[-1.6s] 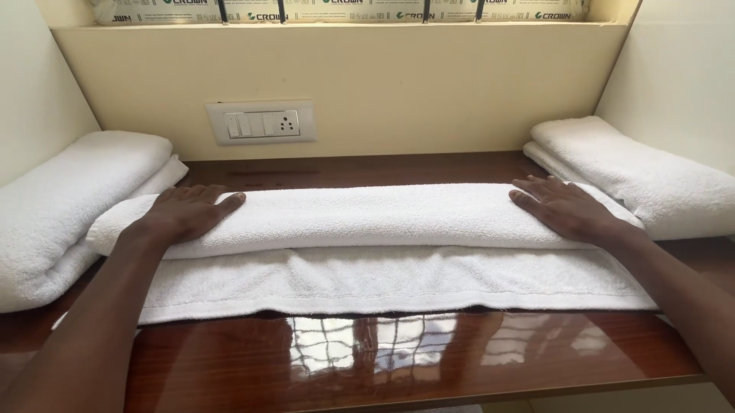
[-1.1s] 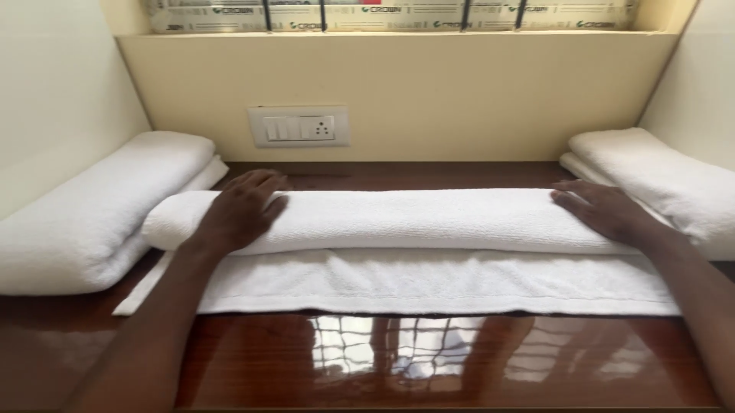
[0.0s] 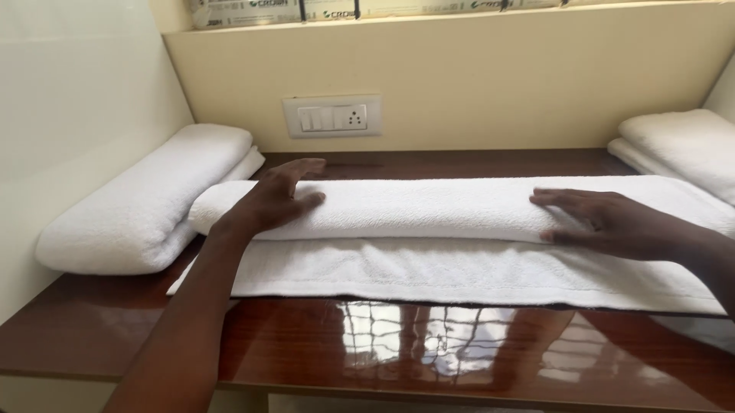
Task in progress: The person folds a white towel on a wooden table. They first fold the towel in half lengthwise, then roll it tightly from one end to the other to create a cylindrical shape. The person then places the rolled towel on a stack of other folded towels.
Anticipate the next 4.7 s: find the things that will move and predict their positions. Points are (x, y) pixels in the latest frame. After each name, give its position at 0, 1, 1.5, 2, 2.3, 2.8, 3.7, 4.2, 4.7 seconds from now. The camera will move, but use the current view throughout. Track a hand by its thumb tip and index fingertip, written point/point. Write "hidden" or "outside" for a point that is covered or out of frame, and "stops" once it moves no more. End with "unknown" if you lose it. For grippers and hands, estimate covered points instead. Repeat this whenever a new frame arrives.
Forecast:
white towel: (442, 227) (455, 237) (452, 211) (439, 209) (442, 208) (423, 204) (442, 205) (453, 206) (443, 205)
left hand: (326, 199)/(324, 167) (273, 247)/(282, 230) (283, 195)/(270, 195) (257, 188)/(255, 195) (268, 179)/(267, 166) (396, 201)/(387, 176) (356, 186)/(338, 159) (502, 236)/(479, 189) (493, 224)/(466, 185)
right hand: (546, 230)/(539, 192) (715, 243)/(711, 229) (654, 216)/(658, 200) (643, 195)/(676, 187) (640, 191)/(669, 181) (459, 209)/(472, 180) (639, 173)/(662, 170) (632, 203)/(684, 219) (666, 171)/(679, 185)

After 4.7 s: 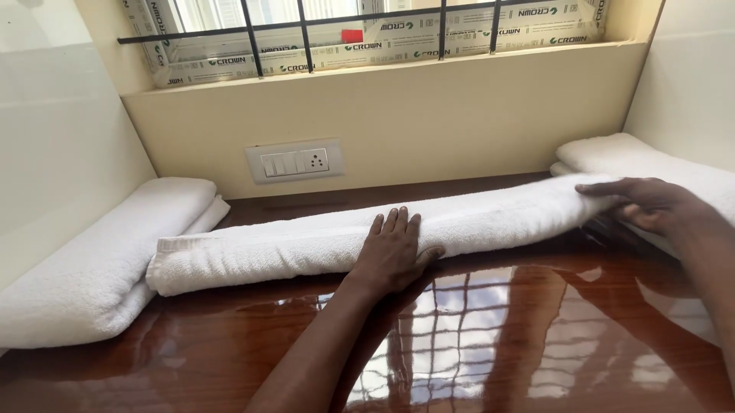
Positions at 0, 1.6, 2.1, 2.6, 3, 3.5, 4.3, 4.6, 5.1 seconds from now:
white towel: (396, 233) (399, 219) (443, 220) (424, 225) (344, 208) (301, 220) (329, 218) (324, 230) (346, 237)
left hand: (441, 247)/(414, 212) (443, 213)/(426, 198) (417, 212)/(391, 196) (378, 192)/(368, 192) (249, 173)/(263, 177) (217, 205)/(187, 200) (243, 208)/(214, 198) (264, 187)/(249, 156) (343, 216)/(328, 193)
right hand: (586, 180)/(601, 190) (535, 184)/(537, 189) unknown

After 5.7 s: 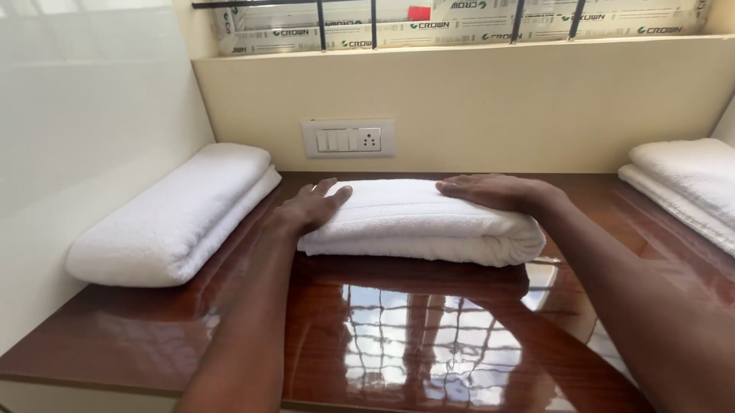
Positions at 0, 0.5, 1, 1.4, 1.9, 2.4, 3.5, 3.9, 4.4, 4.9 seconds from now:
white towel: (419, 220) (414, 226) (422, 185) (440, 212) (427, 209) (426, 203) (455, 248) (449, 252) (462, 258) (457, 239)
left hand: (348, 189)/(329, 179) (336, 204)/(320, 203) (340, 213)/(326, 152) (361, 227)/(356, 176) (353, 217)/(362, 195) (426, 211)/(400, 158) (406, 195)/(353, 193) (446, 204)/(408, 166) (529, 302)/(508, 234) (384, 200)/(389, 176)
right hand: (447, 189)/(444, 185) (487, 191)/(489, 210) (519, 199)/(527, 148) (530, 198)/(530, 182) (482, 227)/(467, 180) (460, 211)/(452, 178) (498, 207)/(488, 200) (484, 183)/(482, 197) (442, 190)/(435, 182) (505, 175)/(529, 194)

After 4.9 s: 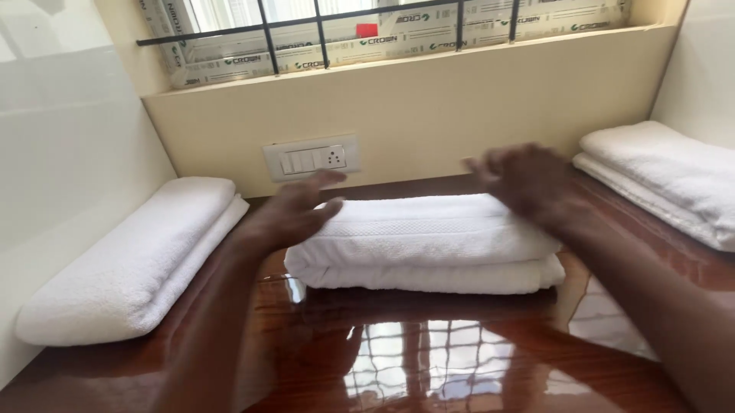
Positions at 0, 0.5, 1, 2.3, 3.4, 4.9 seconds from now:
white towel: (423, 243) (430, 248) (453, 257) outside hidden (650, 116)
white towel: (136, 262) (136, 262) (136, 262) (136, 262) (136, 262) (382, 234)
left hand: (344, 214)/(348, 188) (362, 211)/(346, 201) (381, 200)/(335, 206) (734, 118)/(616, 132) (365, 185)/(342, 181) (224, 200)/(280, 210)
right hand: (461, 175)/(488, 190) (438, 292)/(410, 213) (474, 190)/(461, 222) outside (323, 204)/(304, 184) (346, 217)/(369, 194)

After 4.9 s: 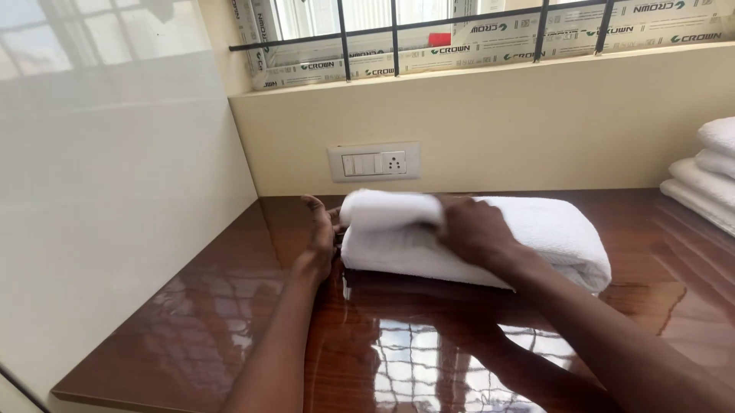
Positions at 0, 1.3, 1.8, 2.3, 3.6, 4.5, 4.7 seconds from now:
white towel: (471, 241) (447, 245) (450, 301) (428, 305) (439, 247) (432, 220) (427, 228)
left hand: (309, 195)/(350, 210) (238, 231)/(222, 223) (185, 293)/(189, 292) (168, 204)/(176, 209) (310, 190)/(298, 180) (325, 219)/(310, 196) (318, 213)/(296, 191)
right hand: (419, 222)/(439, 204) (597, 227)/(607, 214) (729, 313)/(732, 295) unknown

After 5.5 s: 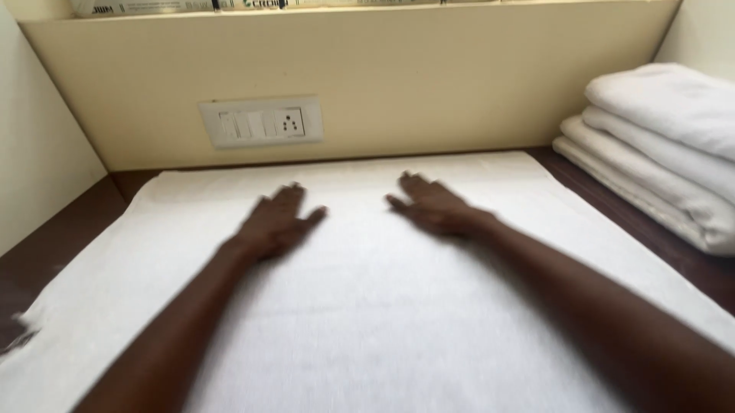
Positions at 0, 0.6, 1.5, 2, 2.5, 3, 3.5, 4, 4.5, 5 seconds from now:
white towel: (367, 293) (383, 291) (375, 242) (375, 245) (385, 261) (397, 292) (387, 308) stops
left hand: (324, 213)/(301, 188) (194, 235)/(168, 215) (198, 192)/(194, 156) (193, 194)/(211, 164) (196, 164)/(188, 164) (150, 194)/(143, 187) (129, 213)/(140, 205) (137, 235)/(144, 221) (179, 226)/(107, 201) (136, 203)/(123, 210)
right hand: (393, 204)/(405, 177) (550, 194)/(557, 173) (526, 179)/(522, 159) (528, 166)/(530, 158) (536, 152)/(536, 149) (587, 166)/(594, 166) (571, 180)/(557, 172) (574, 208)/(562, 193) (549, 187)/(570, 198) (565, 180)/(569, 190)

